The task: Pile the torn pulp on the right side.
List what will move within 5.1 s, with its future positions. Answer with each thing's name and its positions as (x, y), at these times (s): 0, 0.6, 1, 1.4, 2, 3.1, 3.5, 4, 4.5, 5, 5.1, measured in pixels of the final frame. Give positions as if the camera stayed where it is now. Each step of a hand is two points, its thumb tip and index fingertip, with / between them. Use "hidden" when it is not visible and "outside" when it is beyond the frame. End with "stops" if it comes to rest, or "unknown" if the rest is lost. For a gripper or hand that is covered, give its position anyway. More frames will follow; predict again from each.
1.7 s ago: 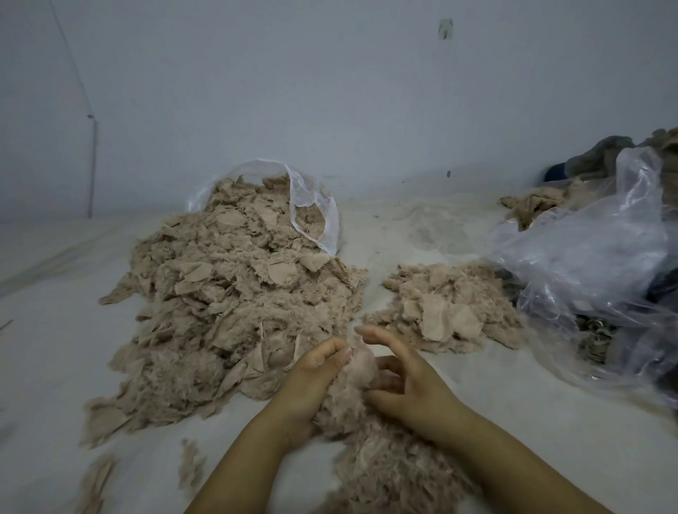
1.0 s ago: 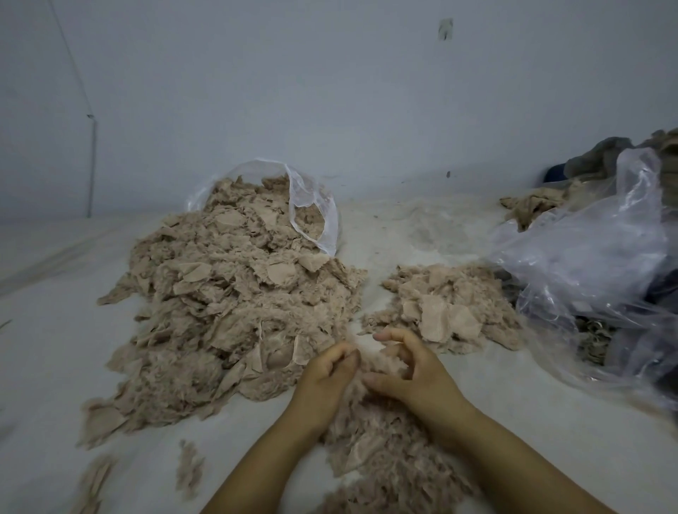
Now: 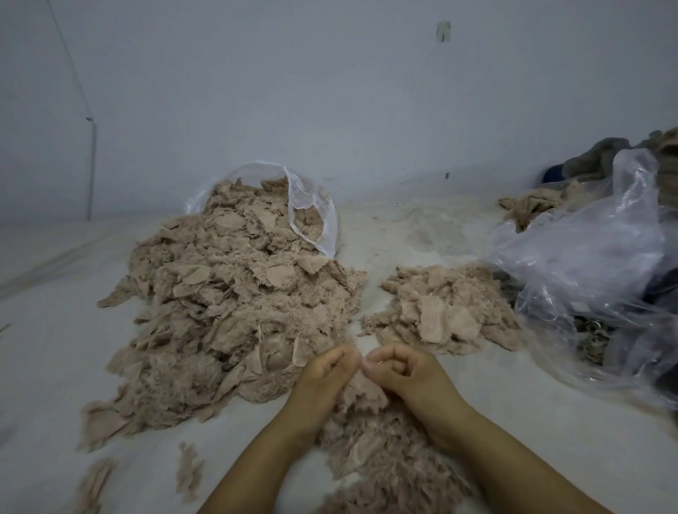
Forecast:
clump of shredded beige pulp: (339, 419) (335, 419) (332, 404) (344, 395) (347, 390) (347, 384) (333, 396) (322, 397) (341, 409) (329, 424) (330, 416)
ragged beige pulp piece: (364, 390) (373, 387) (414, 327) hidden hidden hidden hidden hidden hidden hidden hidden
rounded flat beige pulp piece: hidden hidden hidden hidden hidden hidden (355, 369) (321, 355) (358, 359) (365, 368) (373, 345)
left hand: (369, 352)/(374, 367) (362, 354)/(366, 369) (348, 352)/(334, 379) (345, 354)/(346, 351) (332, 346)/(329, 343) (323, 353)/(332, 357) (349, 377)/(342, 376) (337, 356)/(342, 351) (362, 362)/(356, 346) (340, 347)/(346, 359) (335, 342)/(344, 359)
right hand: (360, 364)/(362, 365) (370, 355)/(367, 369) (428, 308)/(428, 329) (376, 359)/(369, 360) (351, 365)/(362, 377) (373, 359)/(370, 348) (372, 372)/(373, 353) (387, 383)/(370, 381) (359, 361)/(366, 366) (373, 352)/(368, 369) (391, 335)/(377, 336)

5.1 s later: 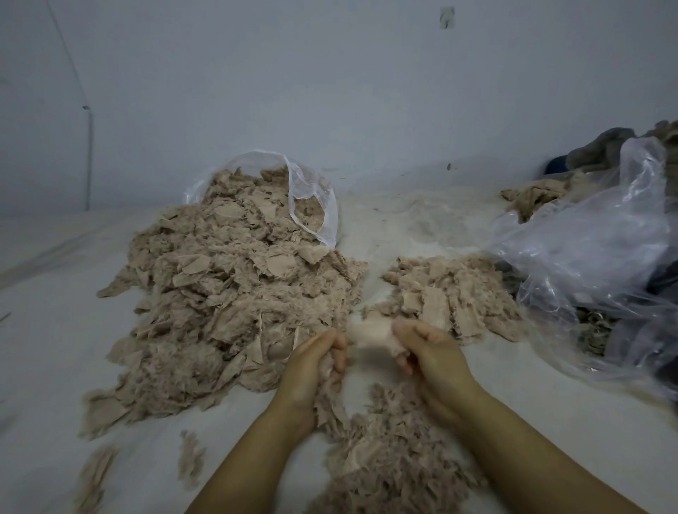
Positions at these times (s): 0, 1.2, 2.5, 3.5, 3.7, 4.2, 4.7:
clump of shredded beige pulp: (332, 405) (346, 371) (338, 388) (330, 386) (334, 397) (342, 407) (337, 405)
rounded flat beige pulp piece: (375, 335) (426, 312) stops
flat beige pulp piece: hidden hidden (369, 343) (367, 353) (371, 373) (372, 369) (367, 355)
left hand: (337, 331)/(346, 348) (353, 334)/(351, 324) (361, 352)/(356, 355) (349, 340)/(353, 334) (364, 357)/(368, 343) (368, 367)/(369, 365) (336, 376)/(357, 392)
right hand: (392, 325)/(378, 326) (374, 342)/(370, 355) (376, 338)/(376, 343) (377, 346)/(371, 339) (373, 345)/(364, 344) (377, 341)/(378, 350) (357, 368)/(366, 339)

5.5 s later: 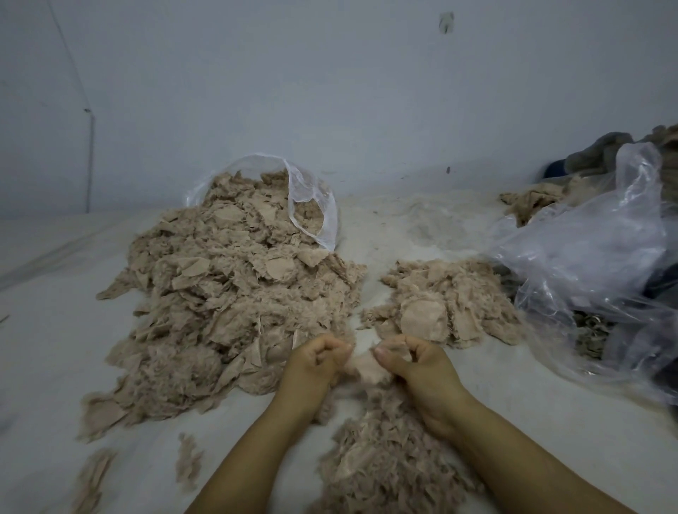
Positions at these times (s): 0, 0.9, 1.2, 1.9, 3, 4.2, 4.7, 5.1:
clump of shredded beige pulp: (326, 405) (327, 411) (314, 395) (343, 390) hidden hidden hidden hidden
flat beige pulp piece: (367, 368) (383, 354) (402, 346) (423, 327) stops
oval beige pulp piece: hidden hidden hidden (343, 373) (357, 357) (360, 368) (382, 340) (368, 358)
left hand: (351, 349)/(351, 352) (367, 372)/(356, 373) (336, 346)/(338, 342) (344, 336)/(345, 331) (378, 365)/(369, 341) (345, 334)/(351, 353) (322, 321)/(337, 346) (356, 353)/(366, 362)
right hand: (370, 352)/(372, 353) (394, 330)/(406, 337) (408, 324)/(415, 330) (347, 382)/(353, 371) (367, 345)/(377, 372) (360, 351)/(374, 370) (387, 336)/(392, 341) (368, 344)/(371, 354)

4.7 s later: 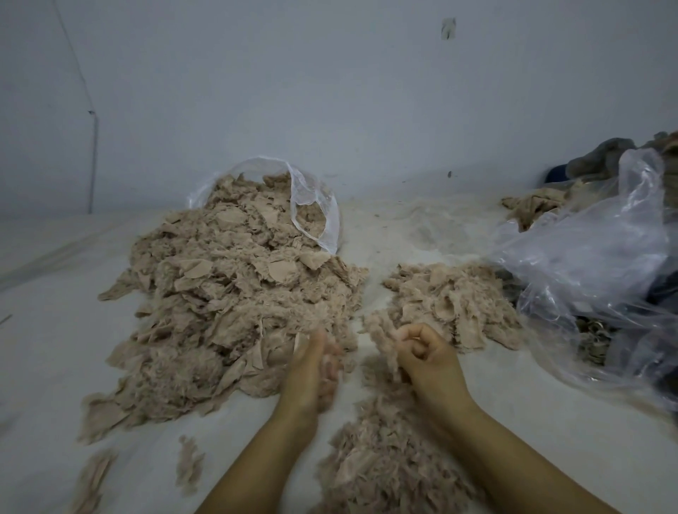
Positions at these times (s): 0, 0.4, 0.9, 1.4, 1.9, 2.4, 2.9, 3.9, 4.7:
oval beige pulp piece: (385, 344) (370, 362) (368, 355) (385, 342) (358, 369) (424, 333) stops
left hand: (324, 325)/(339, 349) (358, 358)/(368, 367) (355, 348)/(357, 349) (360, 366)/(365, 363) (339, 344)/(350, 352) (382, 458)/(378, 414) (351, 383)/(348, 371) (321, 343)/(332, 348) (341, 352)/(345, 360)
right hand: (389, 341)/(395, 346) (370, 348)/(374, 359) (380, 339)/(387, 351) (394, 328)/(401, 339) (365, 351)/(374, 361) (388, 332)/(387, 354) (366, 417)/(371, 410) (370, 400)/(393, 410) (361, 358)/(376, 369)

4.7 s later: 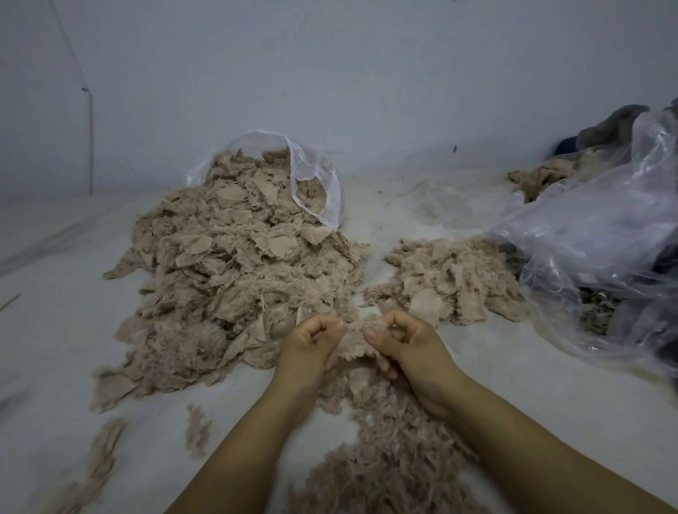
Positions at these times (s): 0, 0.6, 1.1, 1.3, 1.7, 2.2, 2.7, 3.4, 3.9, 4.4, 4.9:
squarish beige pulp piece: (356, 341) (354, 337) (361, 346) (360, 339) (348, 337) (445, 279) stops
thin beige pulp piece: hidden hidden hidden hidden hidden (360, 349) (347, 354) (352, 356) (355, 360) (360, 353) (366, 363)
left hand: (342, 324)/(346, 332) (342, 319)/(360, 336) (352, 325)/(362, 335) (343, 319)/(352, 328) (352, 333)/(345, 316) (376, 369)/(365, 336) (355, 344)/(349, 327) (357, 339)/(352, 339) (360, 349)/(361, 344) (345, 333)/(341, 328) (360, 351)/(358, 349)
right hand: (362, 330)/(377, 340) (363, 326)/(370, 339) (364, 314)/(361, 340) (368, 321)/(371, 342) (382, 303)/(374, 330) (367, 329)/(367, 341) (350, 369)/(363, 373) (349, 373)/(360, 363) (355, 345)/(360, 345) (359, 340)/(371, 353) (360, 332)/(363, 338)

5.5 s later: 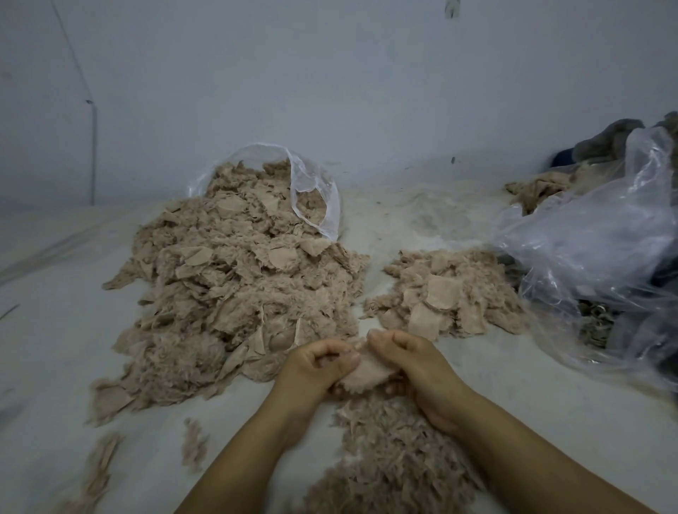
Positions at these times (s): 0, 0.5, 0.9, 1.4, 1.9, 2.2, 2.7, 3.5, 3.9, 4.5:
thin beige pulp piece: (367, 371) (428, 280) (432, 279) (432, 279) (432, 279) (432, 279) hidden hidden hidden hidden
small beige pulp flake: (371, 349) (371, 349) (361, 356) (363, 363) (372, 336) (368, 348) (417, 279) (429, 280) stops
crumpled beige pulp scrap: hidden hidden hidden hidden hidden hidden hidden (305, 329) (325, 353) (342, 366)
left hand: (360, 356)/(359, 354) (353, 352)/(360, 342) (343, 357)/(358, 353) (340, 357)/(353, 357) (372, 354)/(363, 331) (390, 366)/(365, 327) (338, 342)/(342, 333) (303, 341)/(297, 307) (329, 332)/(336, 324) (358, 374)/(358, 341)
right hand: (366, 337)/(363, 354) (435, 290)/(418, 291) (370, 345)/(371, 330) (371, 331)/(364, 343) (376, 333)/(380, 336) (371, 333)/(374, 339) (420, 297)/(417, 293) (308, 332)/(314, 328) (332, 374)/(322, 373) (347, 358)/(360, 362)

